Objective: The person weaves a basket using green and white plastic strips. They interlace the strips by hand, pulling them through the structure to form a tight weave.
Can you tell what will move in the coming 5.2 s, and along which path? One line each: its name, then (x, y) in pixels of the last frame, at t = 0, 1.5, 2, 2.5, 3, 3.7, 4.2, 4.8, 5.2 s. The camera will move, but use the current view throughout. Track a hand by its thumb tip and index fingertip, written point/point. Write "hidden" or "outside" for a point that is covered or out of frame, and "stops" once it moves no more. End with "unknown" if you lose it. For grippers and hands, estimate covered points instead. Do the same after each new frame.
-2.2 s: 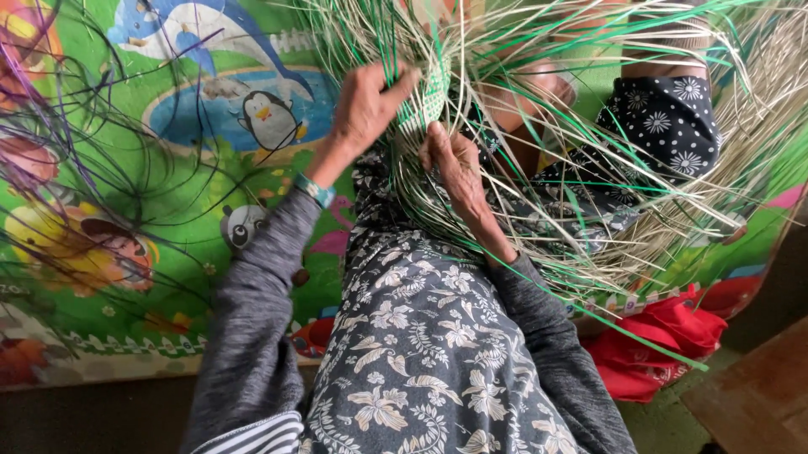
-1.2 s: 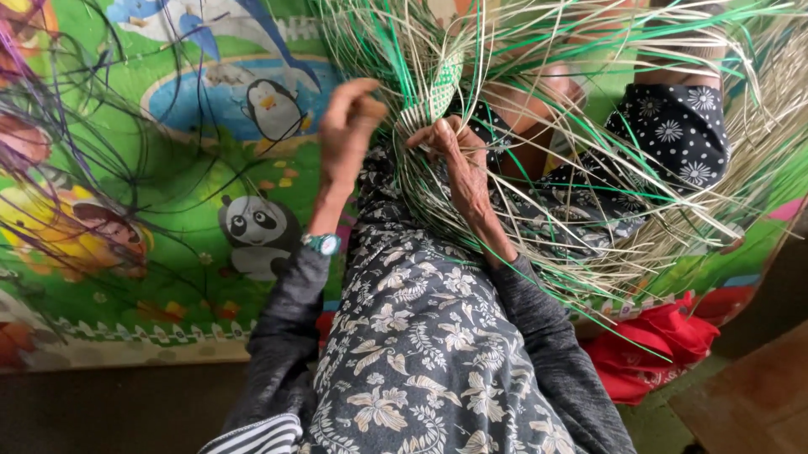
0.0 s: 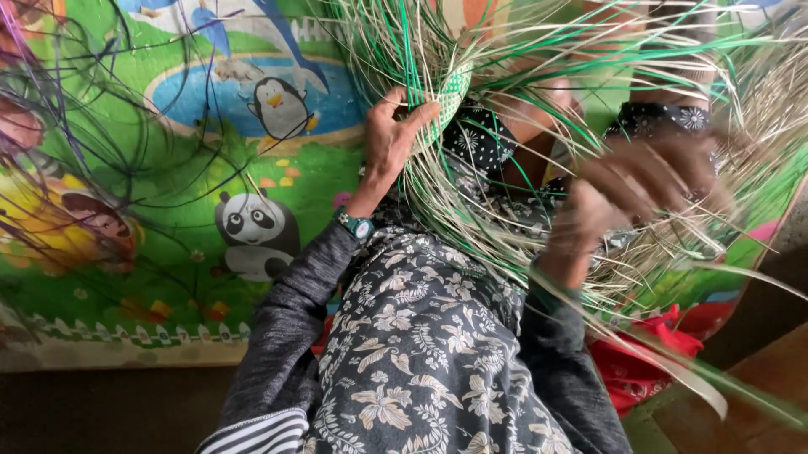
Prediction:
left hand: (438, 108)/(426, 105) (421, 106)/(417, 115) (410, 116)/(404, 110) (405, 127)/(407, 129) (412, 128)/(412, 131) (414, 129)/(413, 132) (408, 130)/(419, 129) (420, 134)/(424, 141) (409, 134)/(415, 134)
right hand: (559, 101)/(538, 90) (460, 140)/(458, 153) (433, 122)/(459, 84) (423, 144)/(413, 122) (437, 138)/(422, 126) (421, 121)/(419, 105) (424, 122)/(420, 118) (421, 128)/(421, 120) (421, 139)/(411, 125)

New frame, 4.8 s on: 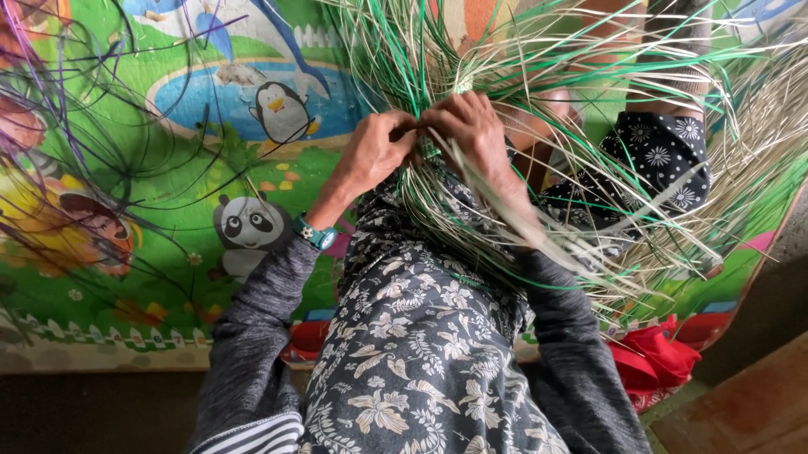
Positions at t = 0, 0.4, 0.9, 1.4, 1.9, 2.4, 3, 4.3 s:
left hand: (422, 136)/(426, 143) (412, 136)/(417, 136) (409, 133)/(416, 134) (417, 137)/(422, 134) (415, 133)/(423, 130) stops
right hand: (424, 130)/(423, 122) (423, 140)/(414, 127) (421, 138)/(418, 128) (426, 131)/(428, 117) (435, 143)/(430, 130) (436, 141)/(428, 134) (427, 149)/(428, 138) (431, 138)/(428, 127)

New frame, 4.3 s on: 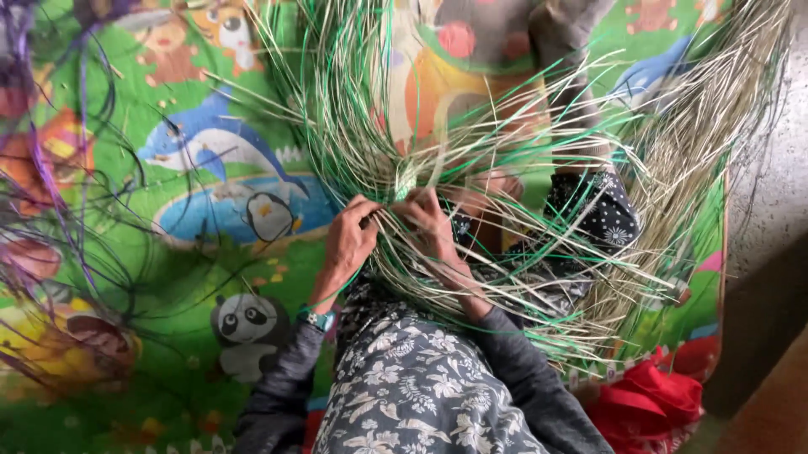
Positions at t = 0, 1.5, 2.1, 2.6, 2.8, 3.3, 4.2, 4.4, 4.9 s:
green and white partly woven basket: (401, 189) (426, 178) (422, 176) (426, 181) (423, 180) (420, 184) (416, 181) stops
left hand: (376, 219)/(384, 213) (401, 222)/(411, 209) (394, 220)/(405, 205) (417, 195)/(404, 206) (414, 189)/(404, 198) (414, 180)/(404, 187) (404, 188)/(395, 201) (405, 188)/(391, 207) (409, 197)/(396, 206)
right hand: (395, 220)/(392, 211) (416, 209)/(420, 200) (418, 199)/(416, 199) (379, 277)/(422, 203) (370, 245)/(419, 190) (413, 213)/(414, 224) (398, 226)/(403, 227) (405, 244)/(405, 231) (425, 221)/(429, 197)

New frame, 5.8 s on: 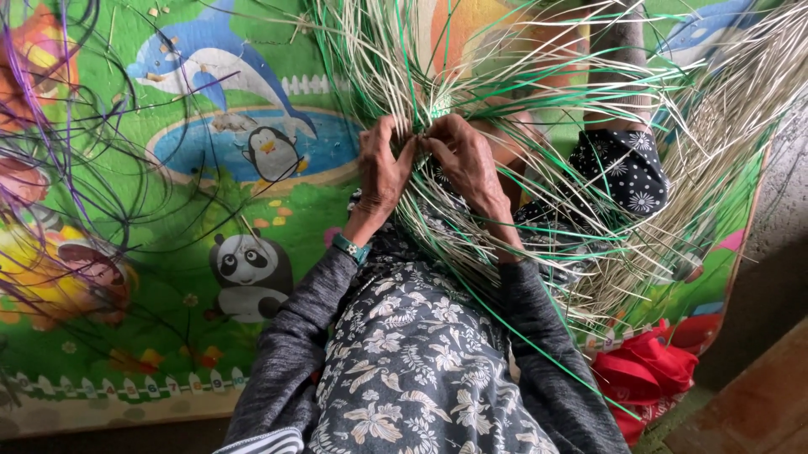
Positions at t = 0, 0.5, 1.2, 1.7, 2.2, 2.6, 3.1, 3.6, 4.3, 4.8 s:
green and white partly woven basket: (433, 119) (436, 123) (430, 126) (433, 127) (428, 134) (427, 133) (423, 132) (429, 130) (421, 137) (422, 131)
left hand: (419, 141)/(404, 131) (423, 136)/(399, 157) (406, 136)/(392, 138) (405, 148)/(403, 153) (405, 147)/(406, 154) (409, 154)/(411, 153) (403, 155)/(409, 153) (403, 160)/(408, 158) (400, 164)/(406, 165) (390, 153)/(398, 156)
right hand: (422, 143)/(426, 133) (399, 177)/(397, 175) (446, 164)/(440, 155) (417, 167)/(426, 134) (429, 146)/(430, 120) (415, 145)/(416, 141) (411, 143)/(411, 138) (409, 150)/(408, 145) (401, 151)/(396, 140) (407, 159)/(398, 158)

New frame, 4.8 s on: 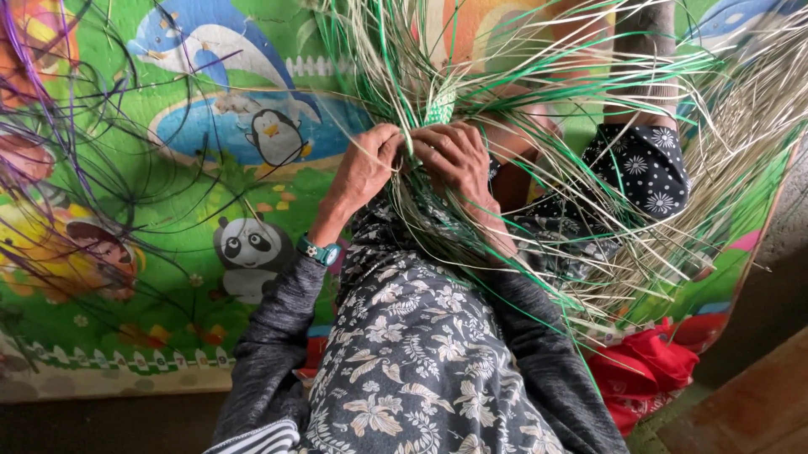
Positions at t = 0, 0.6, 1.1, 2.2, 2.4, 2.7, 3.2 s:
left hand: (400, 141)/(409, 143) (403, 144)/(410, 148) (401, 147)/(410, 144) (408, 149)/(409, 145) stops
right hand: (419, 149)/(409, 148) (417, 154)/(414, 149) (419, 138)/(414, 131) (427, 150)/(420, 149) (416, 127)/(417, 131) (419, 139)/(423, 130) (434, 148)/(428, 148)

